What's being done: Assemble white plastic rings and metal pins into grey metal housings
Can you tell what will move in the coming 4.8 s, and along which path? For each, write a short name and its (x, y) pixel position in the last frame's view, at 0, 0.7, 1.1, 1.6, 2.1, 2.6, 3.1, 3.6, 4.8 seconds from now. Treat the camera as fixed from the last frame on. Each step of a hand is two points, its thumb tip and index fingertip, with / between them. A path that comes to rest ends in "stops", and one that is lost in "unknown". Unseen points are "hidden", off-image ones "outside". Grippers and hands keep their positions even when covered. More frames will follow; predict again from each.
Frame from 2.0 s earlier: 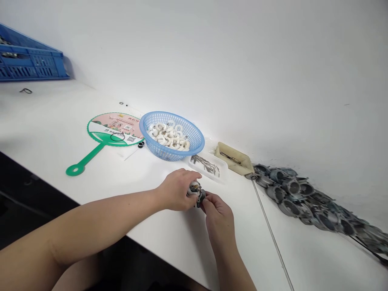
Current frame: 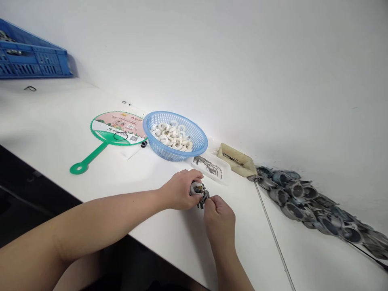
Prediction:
left hand: (198, 197)/(203, 178) (198, 197)/(203, 179) (197, 197)/(201, 178) (201, 201)/(199, 184) (193, 196)/(199, 189) (194, 197)/(200, 185) (192, 195)/(203, 185) (194, 196)/(204, 180) (200, 198)/(200, 188)
right hand: (209, 202)/(209, 211) (206, 199)/(206, 210) (204, 198)/(204, 207) (205, 199)/(205, 199) (207, 197)/(205, 199) (208, 196)/(206, 200) stops

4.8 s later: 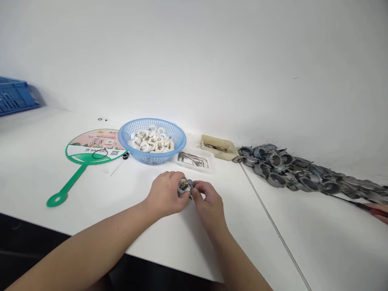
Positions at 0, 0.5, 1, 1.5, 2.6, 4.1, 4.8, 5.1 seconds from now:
left hand: (185, 191)/(184, 182) (184, 190)/(183, 179) (187, 189)/(186, 176) (187, 188)/(186, 175) (182, 191)/(185, 173) (181, 192)/(187, 182) (181, 192)/(185, 184) (181, 192)/(185, 184)
right hand: (195, 189)/(193, 192) (195, 189)/(193, 192) (197, 190)/(195, 192) (196, 190)/(194, 192) (190, 197)/(186, 183) (191, 196)/(184, 184) (192, 199)/(182, 186) (192, 202)/(183, 185)

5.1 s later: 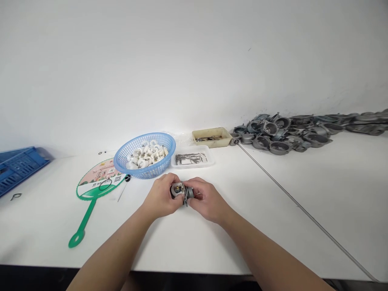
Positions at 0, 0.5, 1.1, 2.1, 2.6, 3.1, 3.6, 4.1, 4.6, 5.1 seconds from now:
grey metal housing with white ring: (182, 192) (181, 192) (182, 191) (181, 192) (181, 191) (181, 192) (180, 191) (178, 193) (175, 194) (175, 194)
right hand: (192, 200)/(179, 187) (186, 199)/(179, 183) (186, 197)/(179, 185) (184, 196)/(179, 186) (182, 196)/(180, 187) (184, 193)/(181, 188) (183, 194)/(181, 187) (181, 195)/(180, 186) stops

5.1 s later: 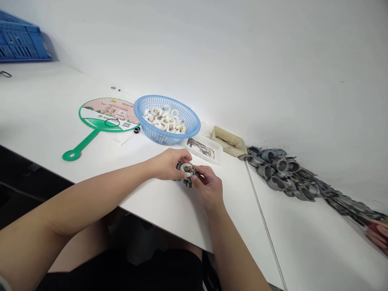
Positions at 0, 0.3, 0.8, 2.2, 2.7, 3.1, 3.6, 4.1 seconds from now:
grey metal housing with white ring: (187, 172) (188, 172) (188, 174) (188, 173) (186, 173) (193, 175) (326, 222) (332, 250)
left hand: (187, 175)/(191, 162) (187, 177)/(193, 165) (187, 176)/(193, 166) (187, 177)/(196, 157) (184, 145)/(184, 152) (180, 145)/(180, 153) (183, 153)/(179, 161) (180, 155)/(178, 160)
right hand: (192, 175)/(192, 167) (192, 175)/(192, 168) (191, 176)/(192, 169) (184, 183)/(193, 160) (181, 182)/(191, 158) (190, 179)/(206, 161) (312, 214)/(348, 224) (320, 239)/(353, 255)

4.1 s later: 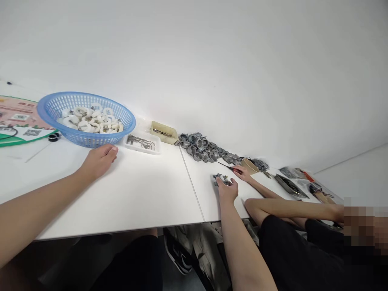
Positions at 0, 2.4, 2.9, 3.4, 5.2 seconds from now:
left hand: (117, 149)/(118, 154) (120, 141)/(129, 152) (121, 154)/(126, 167) (126, 144)/(131, 153) unknown
right hand: (218, 177)/(230, 178) (109, 174)/(115, 181) (125, 155)/(116, 184) unknown

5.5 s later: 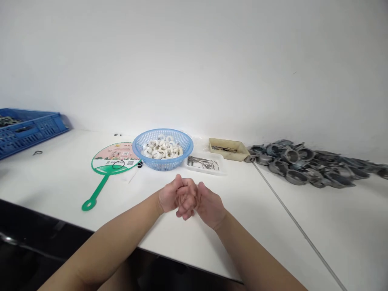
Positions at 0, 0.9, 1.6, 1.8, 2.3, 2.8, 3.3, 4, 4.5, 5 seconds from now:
left hand: (173, 172)/(191, 198) (193, 189)/(196, 179) (201, 196)/(202, 188) (211, 232)/(207, 223) (212, 235)/(205, 227) (214, 221)/(203, 218) (201, 200)/(200, 180) (194, 189)/(186, 196) (190, 179)/(188, 186) (191, 179)/(188, 189)
right hand: (199, 182)/(176, 203) (182, 188)/(179, 187) (197, 171)/(198, 169) (186, 183)/(186, 189) (185, 181)/(188, 187) (190, 174)/(191, 170) (205, 172)/(196, 173) (172, 233)/(178, 238) (174, 227)/(172, 220) (174, 212)/(175, 192)

